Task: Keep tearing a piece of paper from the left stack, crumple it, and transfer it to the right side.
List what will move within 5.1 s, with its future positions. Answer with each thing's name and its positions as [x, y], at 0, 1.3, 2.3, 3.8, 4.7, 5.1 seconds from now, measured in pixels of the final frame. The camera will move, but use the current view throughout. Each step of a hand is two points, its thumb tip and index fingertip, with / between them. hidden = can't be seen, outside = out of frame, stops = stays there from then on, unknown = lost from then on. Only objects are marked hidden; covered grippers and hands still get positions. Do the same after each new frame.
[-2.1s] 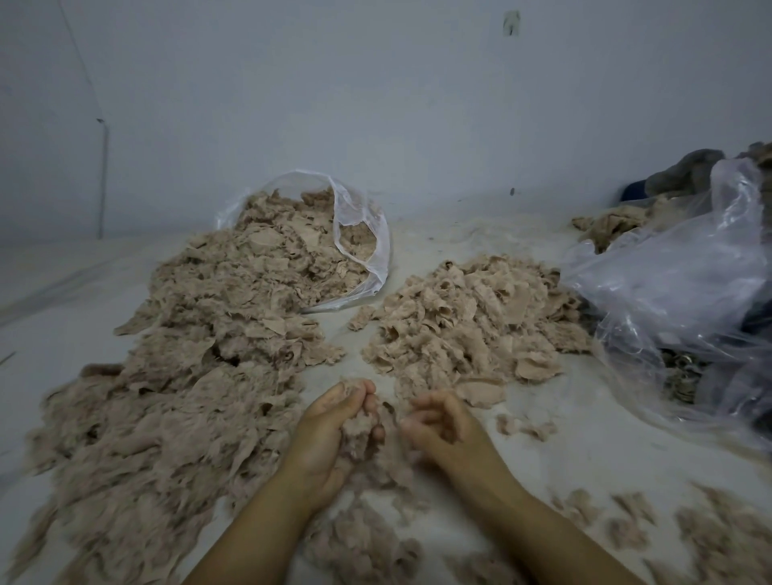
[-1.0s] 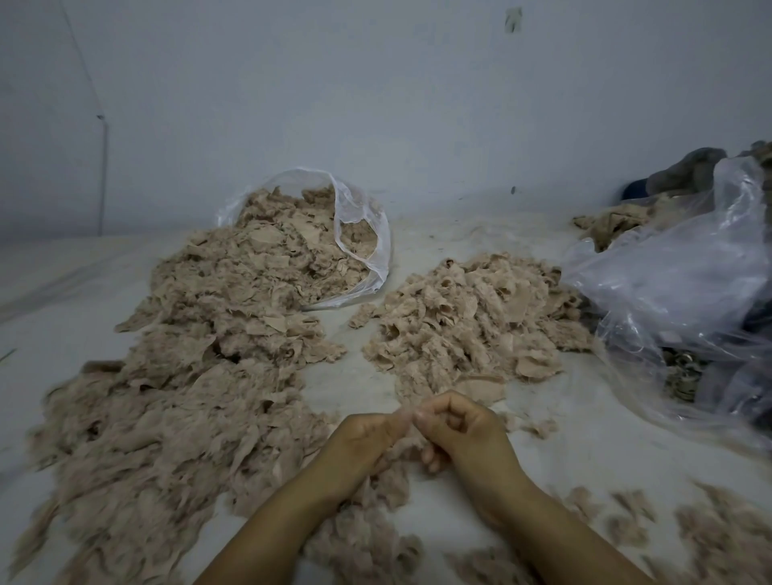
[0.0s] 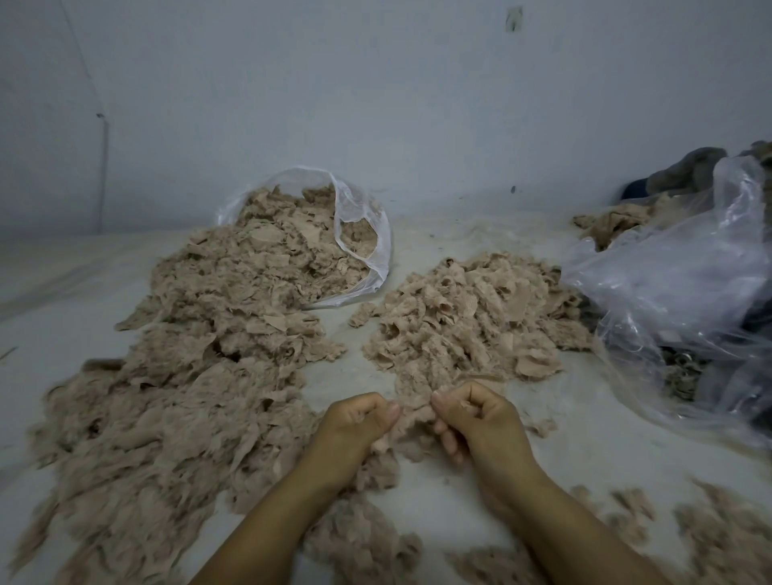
left hand: [400, 404]/[393, 428] [430, 429]/[410, 418] [396, 391]/[398, 419] [408, 415]/[406, 417] [408, 408]/[411, 425] [399, 412]/[401, 425]
right hand: [431, 394]/[439, 416] [405, 417]/[402, 438] [395, 415]/[396, 420] [413, 398]/[406, 424] [409, 403]/[406, 414] [401, 406]/[407, 419]

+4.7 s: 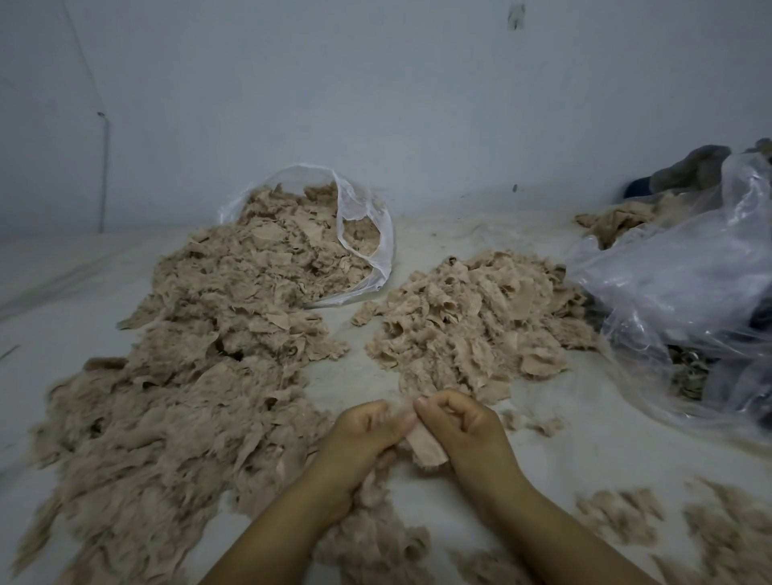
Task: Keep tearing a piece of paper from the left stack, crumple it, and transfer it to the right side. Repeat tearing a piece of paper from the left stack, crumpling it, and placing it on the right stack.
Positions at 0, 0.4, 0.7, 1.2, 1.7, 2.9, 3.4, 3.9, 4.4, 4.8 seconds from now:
beige paper scrap: [422, 440] [412, 443] [426, 394] hidden hidden hidden hidden hidden hidden hidden
clump of beige paper scraps: [374, 543] [374, 543] [374, 543] [364, 526] [366, 516] [360, 490] [377, 493] [383, 499] [371, 503] [372, 507]
left hand: [414, 409]/[417, 425] [404, 412]/[407, 426] [384, 436]/[383, 429] [381, 501]/[381, 498] [391, 513]/[400, 454] [392, 403]/[387, 416] [397, 418]/[396, 429] [413, 440]/[400, 403] [377, 400]/[389, 402] [374, 397]/[384, 395]
right hand: [414, 404]/[412, 415] [407, 406]/[413, 419] [426, 393]/[419, 401] [393, 447]/[398, 460] [438, 365]/[455, 339] [384, 407]/[408, 443] [396, 407]/[400, 418] [412, 399]/[414, 400] [413, 402]/[414, 412] [403, 408]/[404, 417]

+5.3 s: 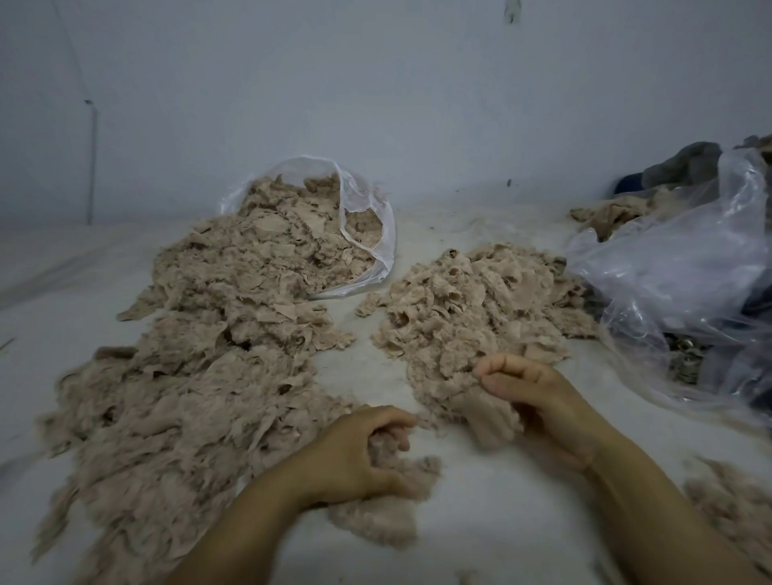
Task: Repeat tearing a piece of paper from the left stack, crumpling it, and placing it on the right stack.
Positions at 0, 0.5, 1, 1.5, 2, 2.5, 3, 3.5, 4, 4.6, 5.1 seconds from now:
clump of beige paper scraps: [386, 489] [377, 460] [380, 469] [378, 467] [380, 441] [374, 456] [373, 459] [374, 464] [373, 464] [363, 457] [362, 465]
small beige paper strip: hidden hidden hidden hidden hidden hidden [414, 399] [414, 426] [415, 433] [448, 335] hidden
left hand: [424, 481]/[422, 428] [388, 402]/[386, 394] [394, 413]/[393, 408] [391, 406]/[390, 395] [372, 417]/[384, 390] [388, 388]/[387, 407] [397, 416]/[380, 415] [414, 415]/[404, 384] [415, 441]/[401, 452] [389, 425]/[372, 437] [408, 415]/[397, 429]
right hand: [483, 382]/[476, 375] [453, 377]/[450, 392] [516, 415]/[500, 405] [447, 453]/[462, 495] [422, 389]/[425, 393] [391, 426]/[399, 431] [436, 386]/[434, 397] [412, 407]/[423, 398] [411, 402]/[414, 416] [440, 373]/[445, 349] [410, 403]/[420, 417]

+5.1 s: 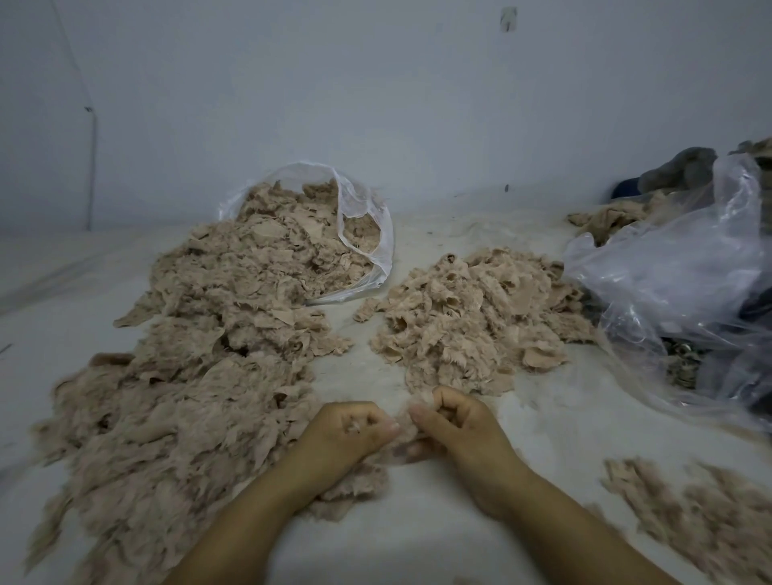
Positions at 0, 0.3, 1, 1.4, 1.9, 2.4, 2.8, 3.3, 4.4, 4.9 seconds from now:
clump of beige paper scraps: [359, 473] [357, 465] [361, 445] [382, 462] [369, 460] [369, 475] [363, 474] [355, 474] [350, 453] [374, 453]
oval beige paper piece: [408, 432] [436, 399] [472, 352] hidden hidden hidden hidden hidden hidden hidden
curled beige paper piece: hidden hidden hidden hidden hidden hidden [414, 419] [439, 408] [457, 340] [457, 340]
left hand: [406, 421]/[394, 436] [380, 398]/[377, 432] [356, 389]/[367, 383] [395, 411]/[399, 428] [375, 393]/[386, 374] [388, 406]/[393, 413] [404, 412]/[383, 421] [384, 413]/[384, 409] [344, 379]/[352, 394] [351, 379]/[361, 368]
right hand: [408, 410]/[418, 423] [436, 393]/[445, 399] [382, 443]/[395, 414] [400, 427]/[407, 417] [415, 414]/[419, 408] [385, 427]/[389, 414] [423, 398]/[431, 397] [440, 389]/[448, 396] [437, 372]/[470, 343] [409, 413]/[415, 421]

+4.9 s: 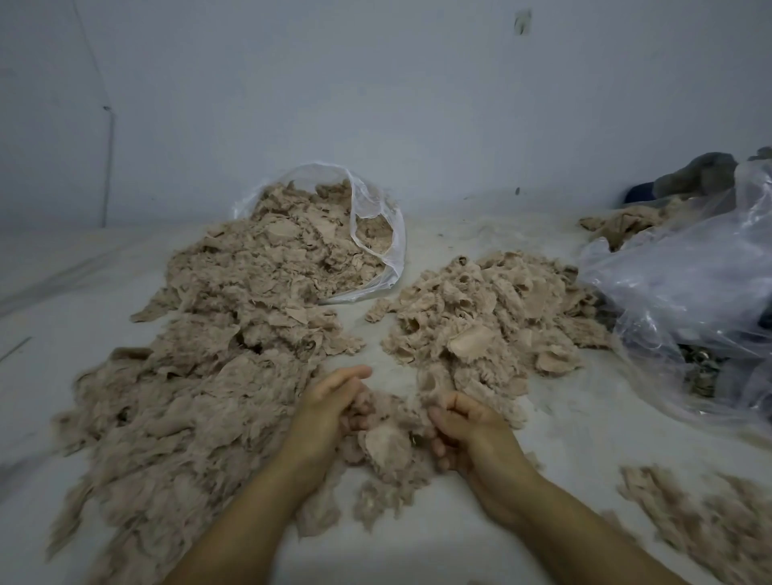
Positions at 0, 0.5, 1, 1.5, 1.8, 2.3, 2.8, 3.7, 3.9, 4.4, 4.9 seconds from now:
clump of beige paper scraps: [388, 452] [407, 465] [409, 467] [402, 474] [402, 475] [401, 470] [376, 465] [383, 476] [387, 466] [384, 469] [371, 455]
left hand: [366, 378]/[375, 368] [417, 446]/[418, 398] [406, 391]/[406, 415] [408, 413]/[417, 421] [402, 409]/[408, 423] [386, 389]/[398, 382] [385, 402]/[375, 429] [416, 412]/[409, 380] [407, 407]/[416, 408] [416, 407]/[414, 414] [344, 373]/[356, 370]
right hand: [423, 414]/[429, 422] [420, 414]/[428, 440] [418, 419]/[419, 437] [428, 405]/[431, 406] [418, 409]/[423, 412] [423, 413]/[436, 416] [434, 410]/[440, 390] [432, 407]/[430, 403] [421, 400]/[417, 409] [422, 414]/[424, 411] [416, 396]/[413, 369]

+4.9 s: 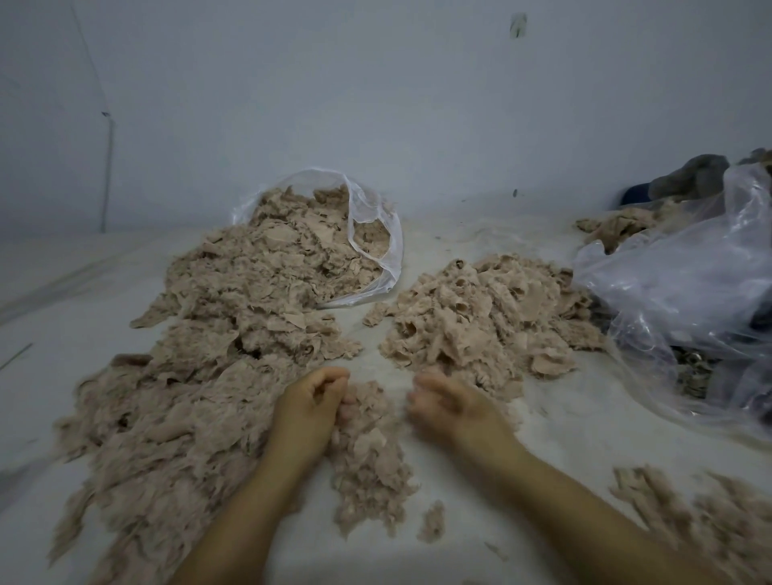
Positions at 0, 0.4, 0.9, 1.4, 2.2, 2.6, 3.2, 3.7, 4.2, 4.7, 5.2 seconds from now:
clump of beige paper scraps: [368, 458] [383, 472] [406, 470] [389, 470] [408, 481] [399, 484] [399, 487] [393, 490] [372, 478] [379, 464] [389, 478]
folded beige paper piece: hidden hidden hidden [409, 447] [425, 446] [423, 413] [438, 415] [457, 408] hidden hidden hidden
left hand: [341, 377]/[353, 375] [386, 426]/[380, 408] [426, 429]/[434, 396] [405, 420]/[400, 403] [422, 414]/[425, 417] [439, 437]/[427, 399] [418, 423]/[421, 414] [412, 449]/[413, 418] [390, 446]/[392, 409] [383, 404]/[378, 408] [410, 424]/[401, 404]
right hand: [412, 400]/[409, 374] [433, 503]/[435, 515] [413, 423]/[416, 434] [417, 419]/[419, 413] [414, 417]/[418, 420] [425, 406]/[435, 411] [439, 399]/[449, 409] [458, 393]/[469, 402] [393, 507]/[393, 508] [388, 432]/[383, 388] [404, 405]/[420, 424]

